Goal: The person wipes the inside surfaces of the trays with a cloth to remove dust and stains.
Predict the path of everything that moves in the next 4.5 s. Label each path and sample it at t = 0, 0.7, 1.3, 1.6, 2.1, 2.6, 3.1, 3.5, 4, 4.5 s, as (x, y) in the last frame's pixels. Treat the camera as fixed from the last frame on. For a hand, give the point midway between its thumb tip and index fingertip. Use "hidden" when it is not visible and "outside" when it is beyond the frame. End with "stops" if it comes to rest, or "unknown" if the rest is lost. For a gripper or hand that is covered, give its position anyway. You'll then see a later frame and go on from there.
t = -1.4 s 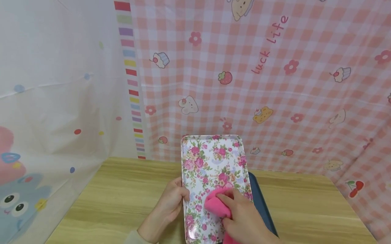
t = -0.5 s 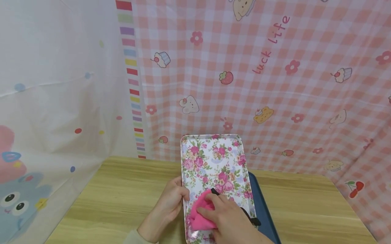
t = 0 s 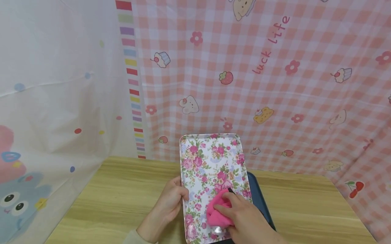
pink cleaning cloth: (219, 211) (234, 210) (232, 224) (222, 227) (202, 228) (197, 214) (207, 205) (211, 200) (210, 188) (208, 171)
right hand: (219, 212) (232, 211) (231, 222) (219, 225) (196, 229) (198, 213) (201, 197) (201, 185) (199, 171) (199, 154)

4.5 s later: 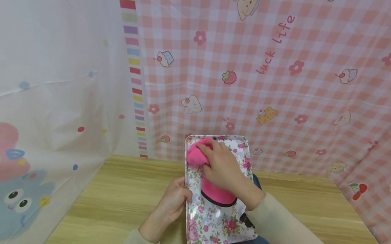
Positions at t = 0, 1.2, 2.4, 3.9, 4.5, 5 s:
pink cleaning cloth: (210, 171) (220, 176) (219, 212) (229, 192) (228, 173) (233, 168)
right hand: (201, 153) (212, 159) (216, 212) (217, 173) (220, 153) (225, 148)

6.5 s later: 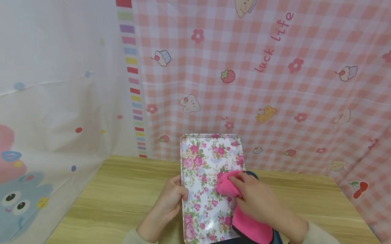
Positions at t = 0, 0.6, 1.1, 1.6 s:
pink cleaning cloth: (241, 205) (238, 211) (236, 217) hidden
right hand: (229, 184) (232, 203) (234, 216) unknown

